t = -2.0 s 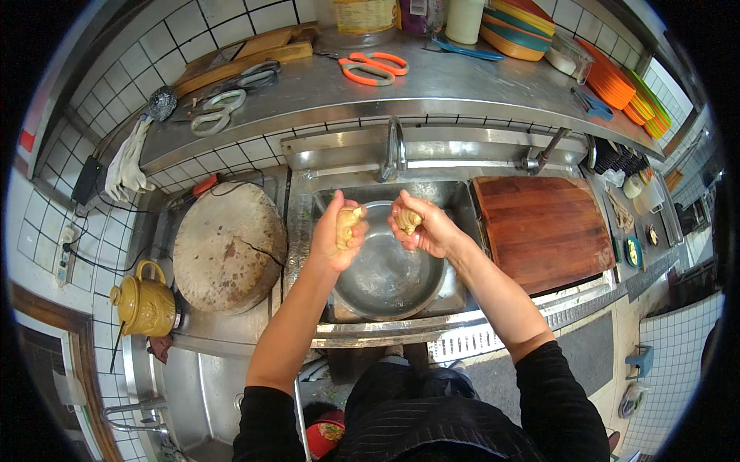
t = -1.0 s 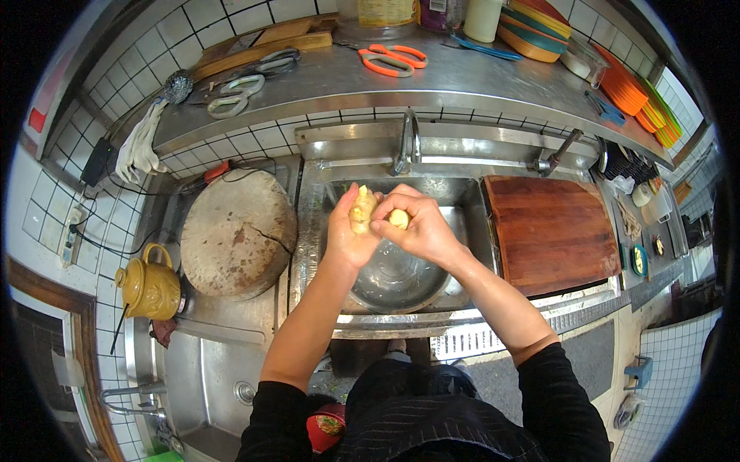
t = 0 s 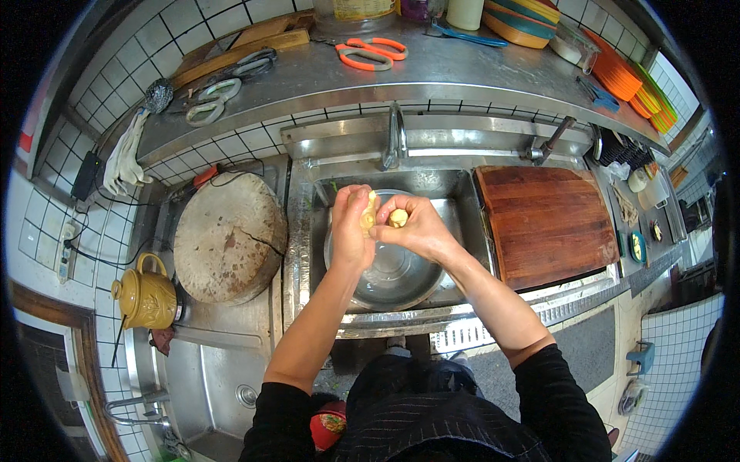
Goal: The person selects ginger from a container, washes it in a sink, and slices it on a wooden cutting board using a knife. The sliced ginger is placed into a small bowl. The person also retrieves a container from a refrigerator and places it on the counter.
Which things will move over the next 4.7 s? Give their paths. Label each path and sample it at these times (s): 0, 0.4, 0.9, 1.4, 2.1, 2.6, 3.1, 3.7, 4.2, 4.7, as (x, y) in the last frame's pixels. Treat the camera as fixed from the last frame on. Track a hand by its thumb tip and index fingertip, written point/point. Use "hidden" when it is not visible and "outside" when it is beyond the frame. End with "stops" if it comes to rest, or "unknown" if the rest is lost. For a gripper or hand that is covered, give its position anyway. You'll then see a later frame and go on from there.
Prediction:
knobby ginger piece: (368, 213) (370, 219) (372, 225) (369, 228) (368, 232) (374, 279) (368, 266) (360, 251) hidden hidden
peeled ginger piece: (398, 217) (401, 223) (397, 228) (396, 232) (398, 233) hidden hidden hidden hidden hidden
left hand: (360, 192)/(362, 189) (362, 198)/(366, 198) (358, 203)/(361, 202) (359, 207)/(365, 209) (357, 213)/(365, 214) (373, 261)/(369, 260) (369, 269)/(373, 260) (362, 260)/(366, 246) (361, 265)/(360, 253) (361, 270)/(355, 266)
right hand: (376, 231)/(381, 226) (380, 235)/(382, 232) (376, 240)/(381, 232) (377, 245)/(382, 238) (378, 243)/(379, 239) (409, 276)/(410, 274) (407, 261)/(408, 257) (405, 246)/(399, 237) (408, 258)/(410, 249) (421, 254)/(425, 249)

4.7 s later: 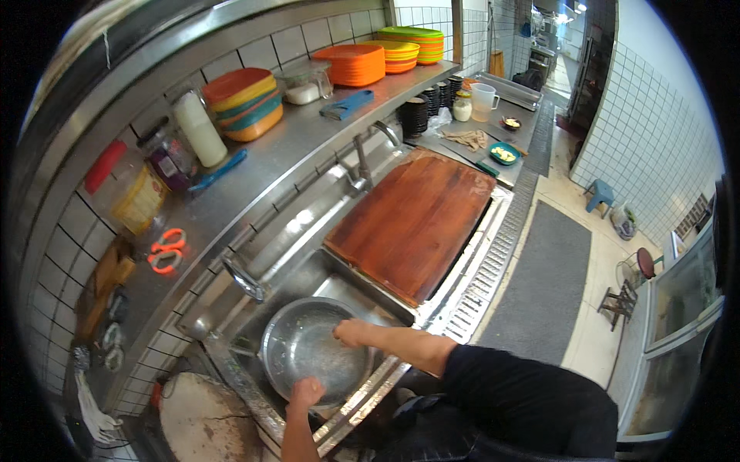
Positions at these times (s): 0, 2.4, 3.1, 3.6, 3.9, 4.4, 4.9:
knobby ginger piece: hidden hidden (404, 226) (409, 230) (412, 227) (416, 223) (420, 218)
wooden-handled cleaver: (499, 137) (499, 137) (499, 137) (493, 136) (492, 137) (519, 122) (558, 183)
left hand: (305, 386)/(298, 387) (409, 295)/(401, 287) (406, 232)/(394, 222) (410, 235)/(395, 228) (414, 235)/(399, 229) (436, 223)/(427, 207) (440, 217)/(435, 205)
right hand: (331, 340)/(332, 333) (512, 234)/(506, 232) (448, 194)/(443, 182) (508, 161)/(502, 150) (508, 155)/(508, 148) (530, 138)/(531, 144) (563, 190)/(564, 194)

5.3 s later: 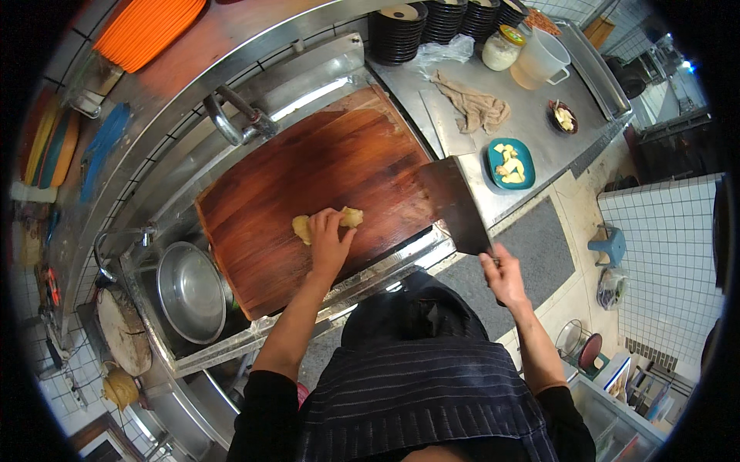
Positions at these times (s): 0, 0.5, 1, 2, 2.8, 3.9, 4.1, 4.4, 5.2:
wooden-handled cleaver: (457, 208) (385, 223) (387, 222) (384, 233) (384, 235) (384, 231) (388, 234) (379, 230) (380, 226)
left hand: (351, 231)/(343, 216) (353, 231)/(350, 219) (356, 230)/(344, 220) (357, 238)/(352, 221) (355, 236)/(349, 220) (362, 230)/(354, 221) stops
right hand: (483, 257)/(484, 256) (429, 245)/(422, 229) (430, 246)/(421, 229) (442, 261)/(424, 234) (443, 266)/(427, 239) (437, 256)/(422, 232) (444, 261)/(426, 235) (434, 256)/(419, 231) (429, 248)/(416, 231)

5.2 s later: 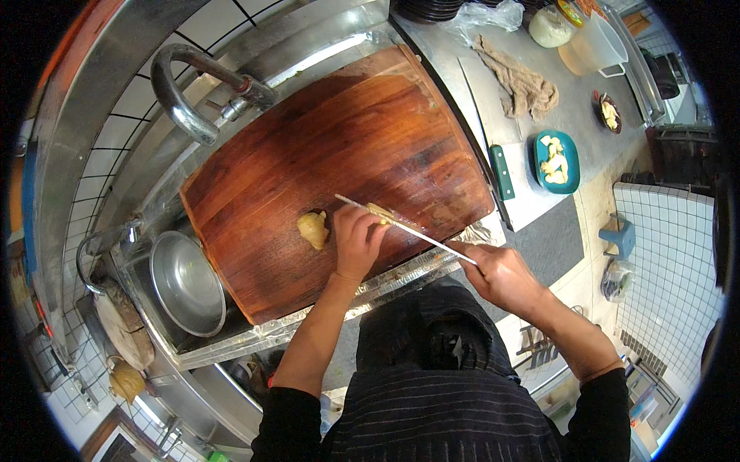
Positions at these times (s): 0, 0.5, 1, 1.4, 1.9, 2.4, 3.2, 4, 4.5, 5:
wooden-handled cleaver: (407, 229) (411, 234) (381, 215) (417, 233) (409, 231) (398, 209) (393, 220) (416, 235) (379, 210) (413, 229)
right hand: (466, 266)/(453, 243) (473, 270)/(459, 246) (440, 250)/(434, 234) (473, 269)/(460, 248) (467, 266)/(456, 244) (453, 251)/(447, 236) (451, 260)/(442, 243) (471, 273)/(459, 253) (437, 250)/(433, 235) (467, 270)/(458, 252)

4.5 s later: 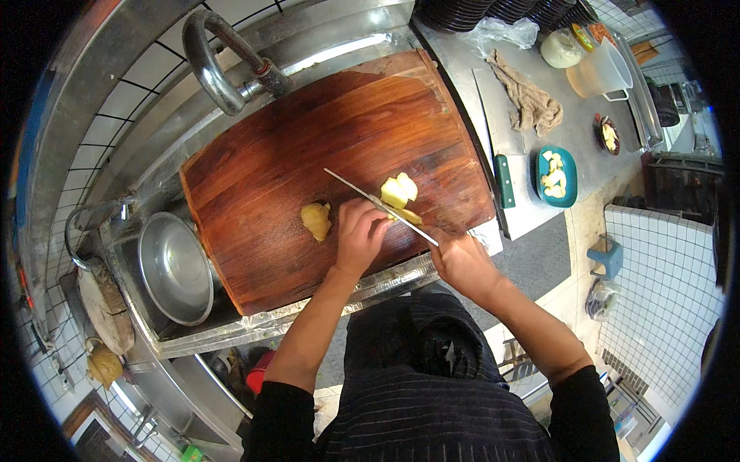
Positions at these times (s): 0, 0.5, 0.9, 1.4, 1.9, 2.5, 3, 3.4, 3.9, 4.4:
wooden-handled cleaver: (383, 207) (417, 227) (415, 229) (385, 207) (415, 230) (407, 224) (377, 205) (405, 220) (408, 227) (413, 229)
right hand: (437, 250)/(434, 235) (468, 270)/(460, 252) (468, 274)/(456, 254) (434, 248)/(430, 234) (467, 273)/(459, 257) (455, 269)/(450, 254) (430, 248)/(425, 234) (457, 267)/(452, 253) (461, 273)/(452, 256) (466, 268)/(457, 249)

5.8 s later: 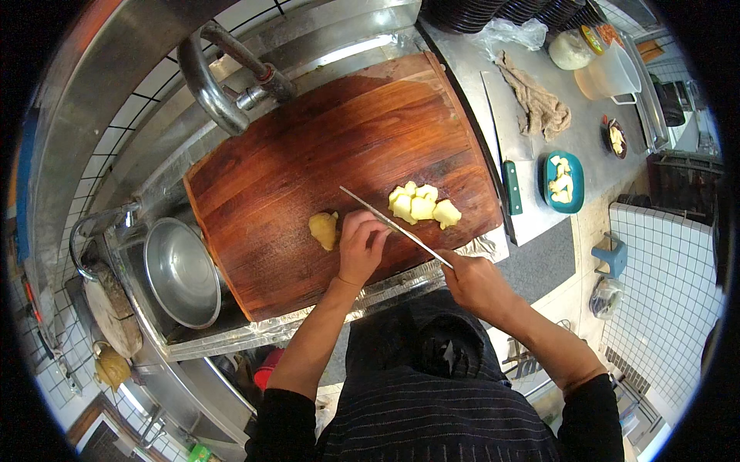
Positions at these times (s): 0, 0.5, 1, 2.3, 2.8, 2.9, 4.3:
wooden-handled cleaver: (397, 226) (378, 224) (369, 233) (480, 235) (450, 229) (441, 233) (526, 232)
pile of ginger slices: (421, 204) (421, 204) (421, 204) (418, 207) (415, 204) (415, 204) (571, 185)
left hand: (385, 230)/(380, 228) (382, 233)/(377, 226) (384, 239)/(376, 222) (403, 217)/(379, 193) (420, 216)/(411, 191) (422, 217)/(411, 193) (379, 187)/(370, 174)
right hand: (445, 269)/(441, 253) (431, 268)/(426, 250) (433, 283)/(423, 252) (495, 276)/(496, 290) (470, 269)/(471, 279) (460, 272)/(461, 282) (533, 287)/(531, 290)

